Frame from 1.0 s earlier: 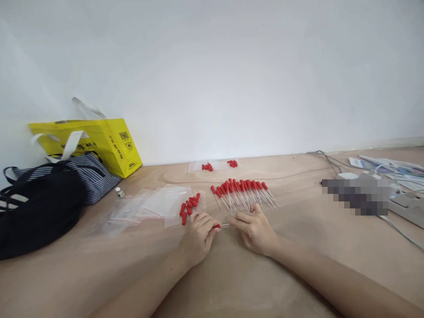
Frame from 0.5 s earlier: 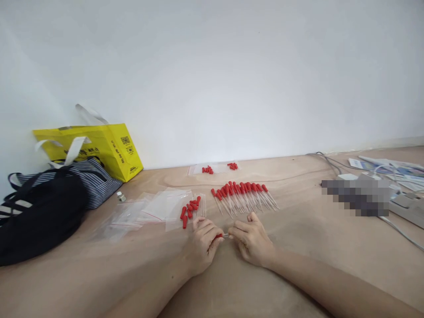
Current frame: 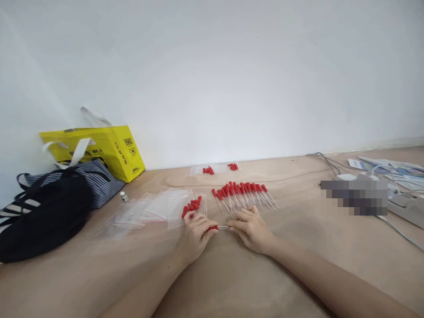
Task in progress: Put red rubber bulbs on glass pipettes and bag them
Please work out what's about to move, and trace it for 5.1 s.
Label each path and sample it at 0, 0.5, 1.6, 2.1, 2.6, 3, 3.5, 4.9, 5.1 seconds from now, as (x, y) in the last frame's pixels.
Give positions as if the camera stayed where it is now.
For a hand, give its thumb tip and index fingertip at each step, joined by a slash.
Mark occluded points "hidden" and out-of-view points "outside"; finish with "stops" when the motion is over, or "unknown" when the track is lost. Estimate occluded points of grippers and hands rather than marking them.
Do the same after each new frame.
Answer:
red rubber bulb: (213, 228) (218, 196) (207, 195) stops
glass pipette: (225, 228) (223, 204) hidden (214, 205) stops
red rubber bulb: hidden hidden (183, 208) (203, 218) (212, 223) (214, 223) (216, 231) (214, 193) (211, 195)
glass pipette: hidden hidden hidden (232, 214) (226, 222) (226, 223) (226, 230) (219, 201) hidden
left hand: (217, 229)/(219, 230) (195, 221)/(188, 205) (187, 210)/(186, 210) (207, 221)/(206, 218) (211, 226)/(216, 224) (215, 225)/(218, 226) (217, 231)/(220, 235) (195, 216)/(190, 208) (193, 214)/(190, 212)
right hand: (231, 227)/(226, 227) (225, 201)/(224, 200) (210, 203)/(212, 204) (246, 220)/(234, 215) (237, 223)/(232, 226) (235, 226)/(230, 228) (242, 230)/(232, 232) (221, 204)/(219, 202) (218, 204)/(217, 203)

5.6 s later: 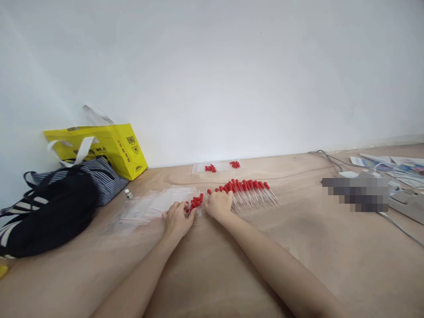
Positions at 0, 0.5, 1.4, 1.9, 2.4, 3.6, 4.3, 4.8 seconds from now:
red rubber bulb: (187, 206) (185, 204) (215, 217) (219, 225) (220, 231) (215, 191) hidden hidden
glass pipette: hidden (211, 195) (228, 215) (231, 224) (231, 230) (219, 199) hidden hidden
red rubber bulb: hidden hidden hidden hidden hidden hidden (195, 202) (208, 207)
left hand: (194, 209)/(189, 211) (188, 206)/(188, 207) (217, 219)/(219, 219) (221, 226)/(223, 228) (224, 232)/(226, 235) (198, 206)/(202, 198) (196, 204)/(197, 205) (204, 211)/(209, 208)
right hand: (209, 200)/(212, 201) (218, 200)/(218, 198) (243, 225)/(229, 218) (249, 224)/(235, 224) (243, 229)/(235, 233) (221, 200)/(220, 200) (209, 195)/(210, 197) (242, 211)/(234, 208)

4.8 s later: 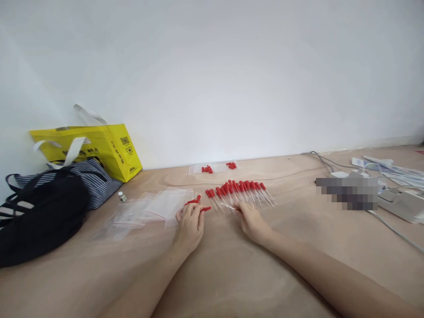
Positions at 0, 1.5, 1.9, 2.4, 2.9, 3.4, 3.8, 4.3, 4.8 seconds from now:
red rubber bulb: (205, 208) (217, 230) (217, 229) (212, 220) (218, 191) hidden hidden hidden hidden
glass pipette: (229, 207) (228, 229) (228, 227) (226, 220) (223, 199) hidden hidden hidden hidden
red rubber bulb: hidden hidden hidden hidden hidden (182, 211) (177, 207) (186, 202) (212, 216)
glass pipette: hidden hidden hidden hidden hidden hidden hidden (230, 204) (232, 214)
left hand: (202, 212)/(206, 210) (223, 230)/(223, 234) (223, 229)/(224, 232) (214, 224)/(214, 219) (191, 210)/(187, 203) (188, 207)/(186, 209) (182, 202)/(182, 205) (188, 205)/(190, 202) (213, 219)/(213, 214)
right hand: (240, 212)/(231, 210) (243, 230)/(232, 229) (236, 228)/(226, 230) (235, 221)/(230, 221) (222, 201)/(222, 203) (209, 203)/(210, 205) (205, 202)/(205, 202) (239, 208)/(232, 207) (244, 220)/(238, 222)

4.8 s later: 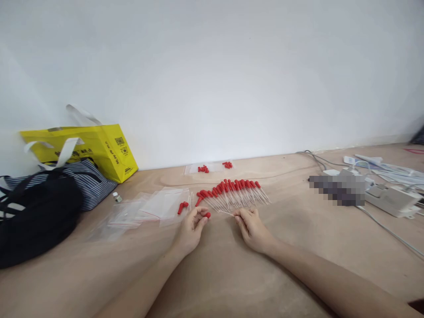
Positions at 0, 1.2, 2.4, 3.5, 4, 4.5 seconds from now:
red rubber bulb: (207, 215) (210, 216) (209, 226) (215, 191) hidden hidden
glass pipette: (227, 213) (224, 215) (222, 224) (219, 199) hidden hidden
red rubber bulb: hidden hidden hidden hidden (180, 210) (178, 200)
left hand: (208, 218)/(208, 213) (213, 220)/(211, 217) (217, 228)/(218, 228) (194, 211)/(190, 205) (183, 210)/(181, 209) (176, 206)/(175, 198)
right hand: (238, 218)/(233, 220) (234, 222)/(228, 224) (232, 225)/(225, 228) (221, 195)/(220, 195) (199, 204)/(203, 206) (197, 207)/(196, 209)

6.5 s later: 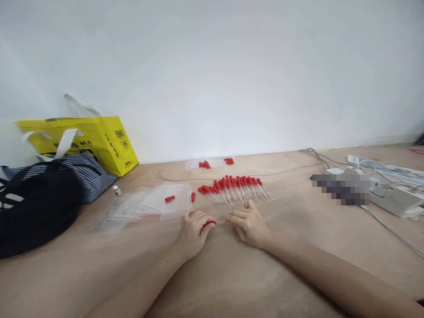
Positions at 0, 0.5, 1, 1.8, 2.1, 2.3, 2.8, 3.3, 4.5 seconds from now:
red rubber bulb: (211, 223) (211, 224) (207, 210) (210, 184) hidden hidden hidden hidden hidden
glass pipette: (222, 222) (222, 222) (218, 211) hidden hidden hidden hidden hidden hidden
red rubber bulb: (170, 199) (170, 199) (170, 199) (171, 198) (172, 195) (173, 195) (172, 196) (201, 209) (214, 222)
glass pipette: hidden hidden hidden hidden hidden hidden (184, 200) (220, 205) (224, 222)
left hand: (213, 222)/(215, 226) (216, 224)/(216, 229) (202, 208)/(205, 202) (171, 200)/(174, 196) (173, 196)/(176, 192) (175, 197)/(177, 192) (176, 196)/(176, 195) (203, 211)/(206, 207) (214, 223)/(217, 227)
right hand: (234, 221)/(224, 223) (228, 221)/(222, 225) (226, 212)/(220, 212) (210, 193)/(210, 194) (192, 194)/(195, 194) (194, 195)/(195, 194) (190, 202)/(193, 201) (232, 207)/(228, 209) (236, 225)/(229, 227)

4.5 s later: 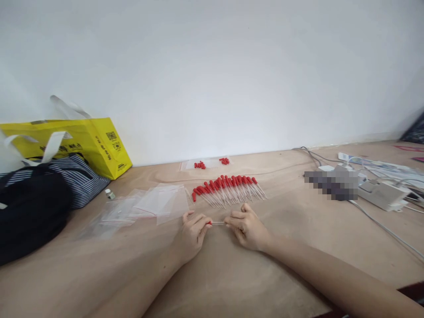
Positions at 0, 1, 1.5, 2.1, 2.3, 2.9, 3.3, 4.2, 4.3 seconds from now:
red rubber bulb: (209, 223) (204, 218) (204, 211) (232, 181) hidden hidden hidden hidden hidden
red rubber bulb: (194, 197) (194, 197) (194, 197) (194, 197) (194, 197) (195, 195) (218, 219) (194, 202) (196, 204)
glass pipette: hidden (187, 194) (187, 194) (187, 194) (187, 194) (199, 208) (209, 221) (207, 226) (211, 223)
left hand: (209, 224)/(213, 228) (209, 220)/(210, 212) (208, 217)/(206, 202) (190, 207)/(188, 201) (187, 205)/(190, 200) (179, 204)/(186, 199) (207, 215)/(212, 209) (193, 204)/(197, 202) (197, 205)/(199, 205)
right hand: (231, 225)/(225, 228) (226, 221)/(221, 222) (227, 216)/(223, 219) (234, 186)/(235, 187) (221, 192)/(222, 193) (196, 198)/(201, 197) (221, 221)/(223, 221) (217, 224)/(219, 224) (221, 221)/(223, 222)

